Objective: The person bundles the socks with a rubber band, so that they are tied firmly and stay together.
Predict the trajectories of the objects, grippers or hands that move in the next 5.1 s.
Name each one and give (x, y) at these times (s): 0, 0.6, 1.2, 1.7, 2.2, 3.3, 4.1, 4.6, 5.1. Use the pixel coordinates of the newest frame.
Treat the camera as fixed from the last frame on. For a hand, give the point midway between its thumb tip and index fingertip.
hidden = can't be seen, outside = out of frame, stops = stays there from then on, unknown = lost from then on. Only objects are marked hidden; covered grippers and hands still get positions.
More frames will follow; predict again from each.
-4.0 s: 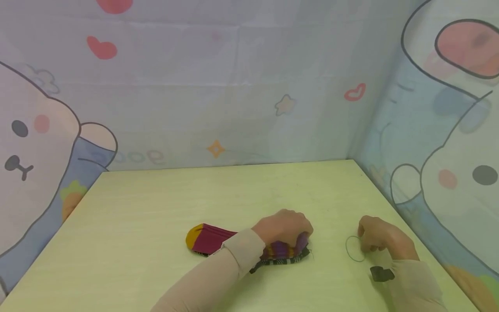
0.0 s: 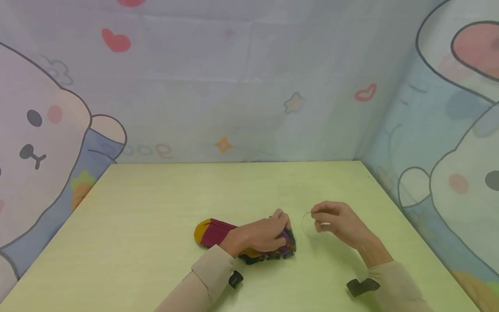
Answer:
thin rubber band: (311, 225) (310, 223) (319, 218) (315, 219) (313, 225) (294, 233) (291, 229) (290, 229) (287, 233)
left hand: (282, 230) (282, 230) (283, 230) (283, 230) (283, 228) (283, 221) (279, 225) (279, 215) (279, 217)
right hand: (308, 211) (304, 212) (308, 211) (310, 212) (302, 212) (286, 222) (284, 221) (283, 221) (280, 224)

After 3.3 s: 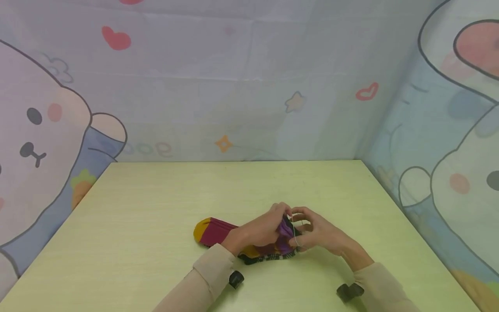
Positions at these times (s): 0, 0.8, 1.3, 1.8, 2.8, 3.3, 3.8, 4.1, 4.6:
left hand: (283, 220) (279, 224) (279, 214) (280, 216) (277, 218) (281, 218) (289, 209) (293, 217) (293, 225)
right hand: (286, 222) (284, 220) (283, 221) (280, 224) (285, 231) (285, 216) (286, 210) stops

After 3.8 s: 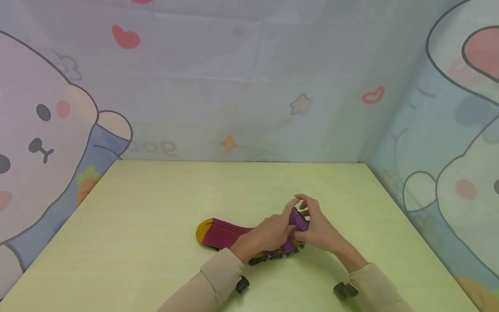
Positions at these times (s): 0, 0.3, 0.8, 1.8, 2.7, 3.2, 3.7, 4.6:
thin rubber band: (296, 233) (294, 236) (295, 238) (298, 243) (297, 241) (306, 222) (327, 211) (304, 227)
left hand: (293, 210) (296, 218) (296, 227) (286, 231) stops
right hand: (290, 211) (290, 208) (288, 210) (288, 226) (303, 237) (312, 217) (325, 187) (291, 224)

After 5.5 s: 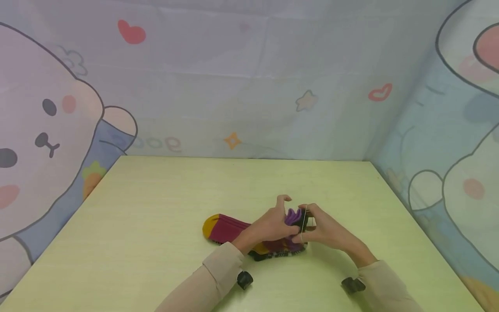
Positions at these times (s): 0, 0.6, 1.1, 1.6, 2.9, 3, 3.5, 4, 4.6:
left hand: (290, 210) (292, 209) (294, 210) (293, 211) (286, 235) (286, 236) (281, 237) (277, 242) unknown
right hand: (291, 217) (291, 218) (291, 219) (290, 225) (296, 225) (294, 224) (296, 220) (300, 224) unknown

